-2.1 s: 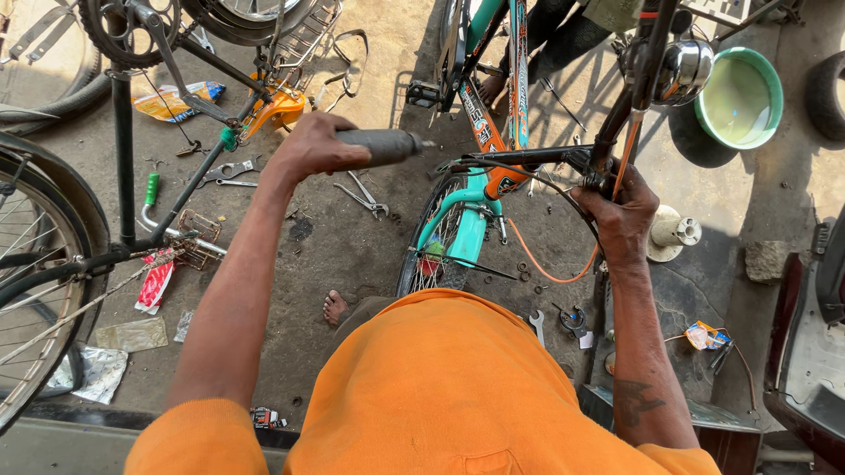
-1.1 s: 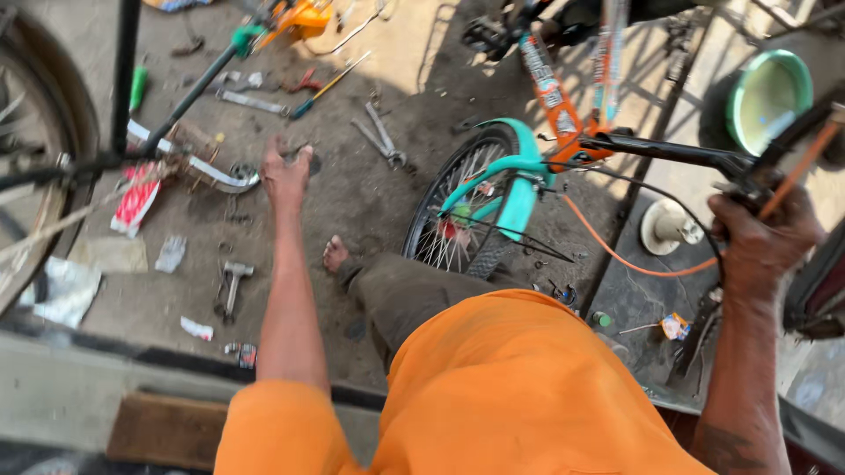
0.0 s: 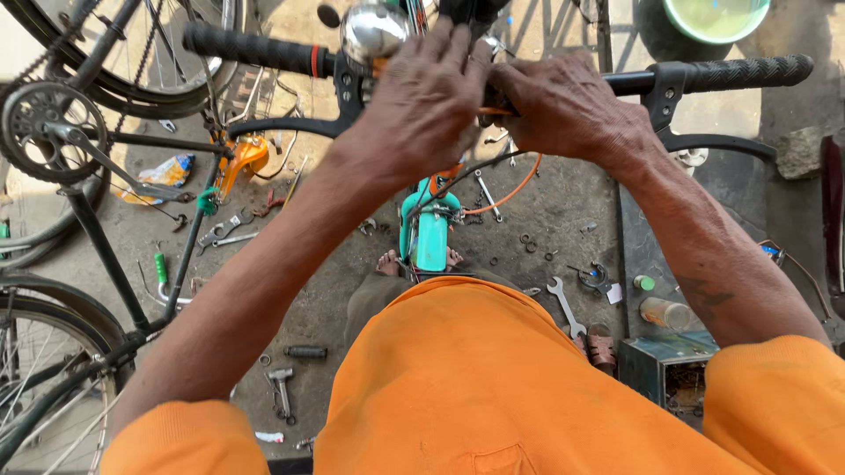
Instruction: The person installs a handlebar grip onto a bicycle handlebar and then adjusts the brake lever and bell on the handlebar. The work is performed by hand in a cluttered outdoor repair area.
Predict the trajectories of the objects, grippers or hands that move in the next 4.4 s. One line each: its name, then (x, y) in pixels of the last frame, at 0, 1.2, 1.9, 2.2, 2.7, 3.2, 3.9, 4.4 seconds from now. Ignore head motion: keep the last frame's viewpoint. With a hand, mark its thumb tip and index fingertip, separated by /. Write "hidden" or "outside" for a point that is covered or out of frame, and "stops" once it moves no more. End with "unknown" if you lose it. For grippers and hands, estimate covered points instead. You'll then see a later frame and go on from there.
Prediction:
black bicycle handlebar with chrome bell and brake levers: (495, 90) (522, 87) (519, 93) (523, 96) (521, 94) (523, 97) (512, 112) (501, 116)
left hand: (462, 107)/(473, 35) (476, 89)/(483, 72) (488, 101)/(494, 79) (491, 107)/(501, 81) (495, 108)/(502, 79) (508, 113)/(508, 89) (489, 124)/(495, 103) (483, 136)/(482, 112)
right hand: (504, 112)/(495, 82) (518, 35)/(516, 23) (510, 45)/(509, 35) (508, 56)/(506, 42) (508, 68)/(510, 39) (508, 67)/(506, 40) (484, 82)/(488, 66) (481, 91)/(483, 75)

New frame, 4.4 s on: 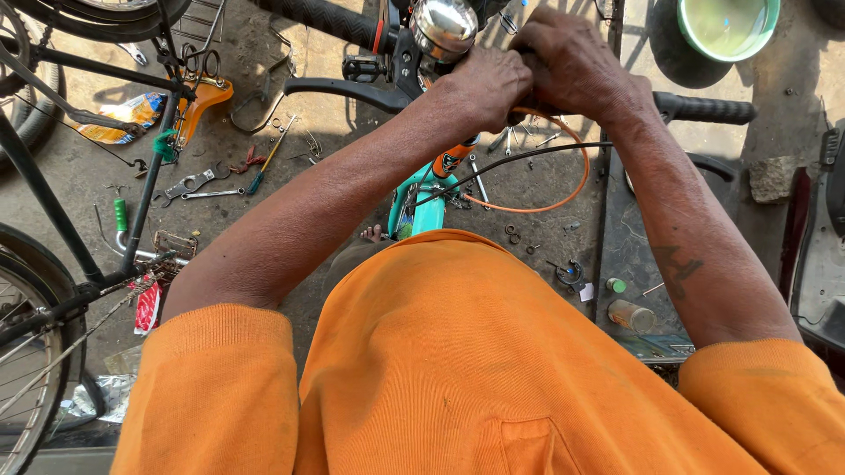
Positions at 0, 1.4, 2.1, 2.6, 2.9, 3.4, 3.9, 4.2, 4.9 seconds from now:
black bicycle handlebar with chrome bell and brake levers: (526, 98) (501, 124) (502, 121) (505, 120) (508, 120) (517, 122) (518, 134) (504, 126) (510, 130)
left hand: (500, 117)/(503, 92) (382, 45)/(333, 82) (381, 39)/(338, 80) (386, 42)/(351, 79) (389, 50)/(361, 79) (391, 54)/(372, 74) (416, 83)/(396, 113) (397, 69)/(392, 85) (406, 63)/(388, 86)
right hand: (513, 68)/(518, 50) (544, 113)/(554, 121) (517, 79)/(507, 64) (520, 80)/(520, 71) (517, 71)/(520, 65) (519, 82)/(527, 79) (515, 84)/(535, 86) (516, 82)/(522, 80) (512, 92)/(524, 83)

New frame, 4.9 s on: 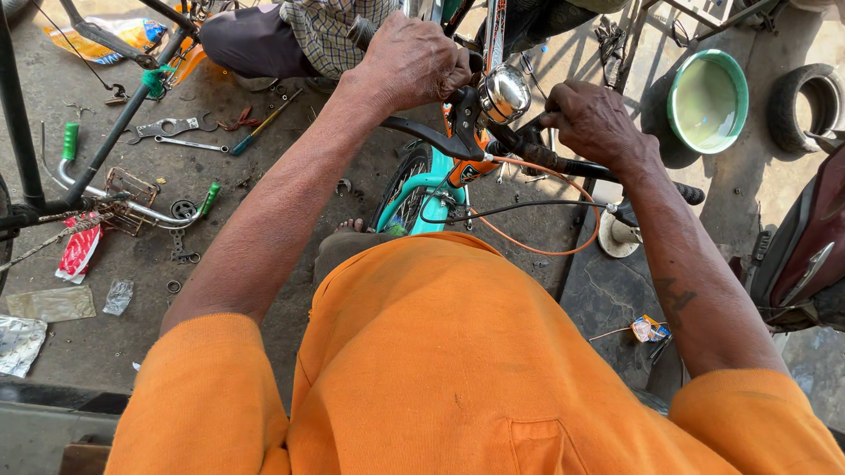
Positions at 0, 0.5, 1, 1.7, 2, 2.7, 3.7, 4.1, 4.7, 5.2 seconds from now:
left hand: (455, 60)/(431, 78) (455, 59)/(428, 75) (453, 74)/(421, 81) (433, 62)/(410, 81) (438, 71)/(423, 84) (465, 53)/(426, 79) (467, 45)/(428, 76) (463, 50)/(426, 76) (452, 57)/(418, 80) (450, 60)/(404, 84)
right hand: (543, 119)/(556, 114) (542, 104)/(546, 100) (541, 110)/(544, 107) (542, 111)/(559, 121) (543, 103)/(546, 89) (544, 112)/(555, 107) (547, 107)/(558, 100) (546, 106)/(551, 107) (541, 104)/(546, 96) (538, 124)/(549, 123)

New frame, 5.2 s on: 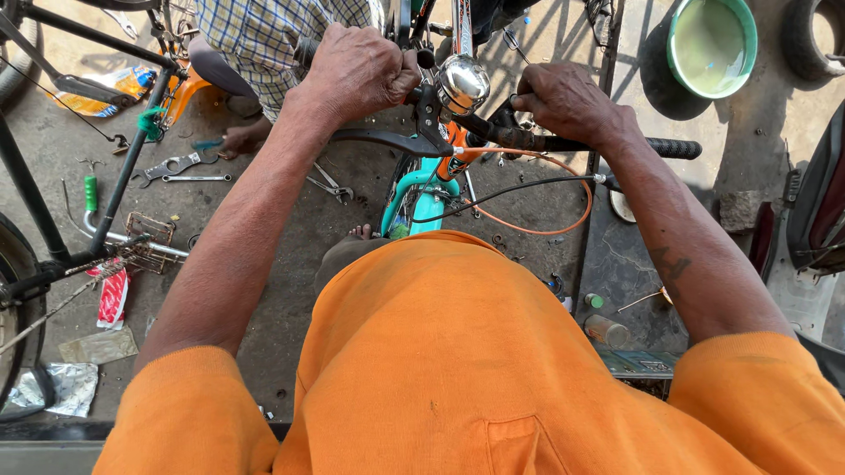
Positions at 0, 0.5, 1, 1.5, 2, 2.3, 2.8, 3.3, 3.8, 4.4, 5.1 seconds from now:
left hand: (410, 55)/(370, 88) (404, 58)/(367, 92) (412, 56)/(369, 88) (413, 60)/(373, 91) (409, 61)/(379, 83) (417, 58)/(375, 88) (402, 62)/(377, 89) (411, 57)/(371, 89) (404, 55)/(366, 90) (393, 57)/(366, 91) (401, 57)/(372, 88)
right hand: (516, 103)/(527, 99) (515, 97)/(520, 94) (518, 104)/(516, 90) (513, 87)/(514, 83) (523, 96)/(525, 93) (511, 91)/(528, 90) (507, 88)/(518, 87) (508, 90)/(533, 96) (507, 83)/(525, 90) (508, 91)/(515, 92) (517, 90)/(512, 86)

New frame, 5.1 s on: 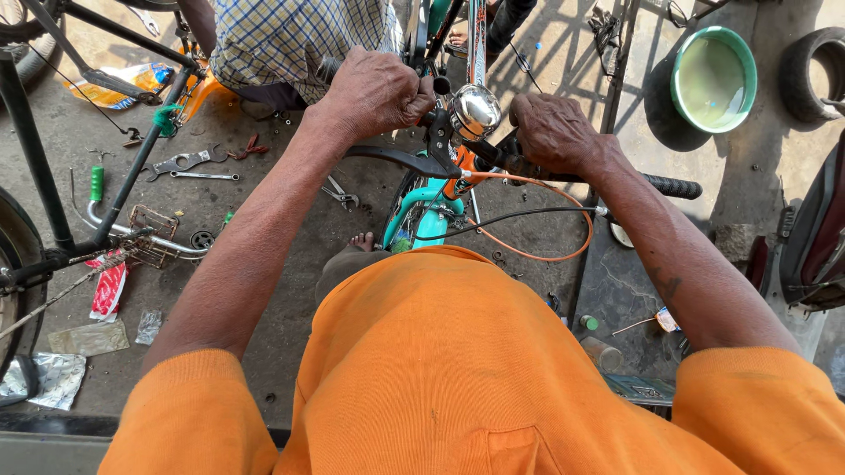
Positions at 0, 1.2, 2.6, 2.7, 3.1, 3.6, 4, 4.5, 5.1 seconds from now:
left hand: (418, 85)/(388, 111) (419, 84)/(383, 114) (397, 91)/(381, 110) (404, 93)/(385, 109) (429, 75)/(391, 105) (428, 83)/(391, 109) (421, 89)/(388, 110) (410, 80)/(375, 107) (417, 82)/(378, 110)

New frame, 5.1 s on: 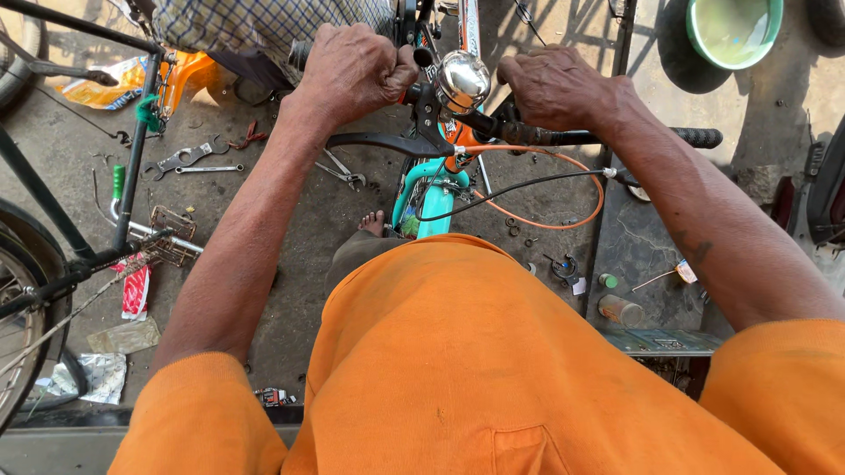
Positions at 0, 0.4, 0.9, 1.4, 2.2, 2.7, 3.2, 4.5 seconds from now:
black bicycle handlebar with chrome bell and brake levers: (520, 133) (532, 134) (532, 134) (533, 133) (535, 134) (534, 137) (532, 132) (541, 140)
left hand: (404, 51)/(367, 86) (409, 61)/(379, 88) (419, 50)/(381, 86) (421, 56)/(386, 89) (424, 55)/(386, 87) (416, 66)/(391, 89) (420, 52)/(382, 87) (413, 85)/(400, 98)
right hand: (526, 82)/(513, 79) (537, 80)/(539, 79) (543, 88)/(543, 87) (538, 77)/(536, 81) (538, 88)/(559, 91) (540, 87)/(559, 86) (537, 86)/(562, 94) (545, 90)/(545, 84)

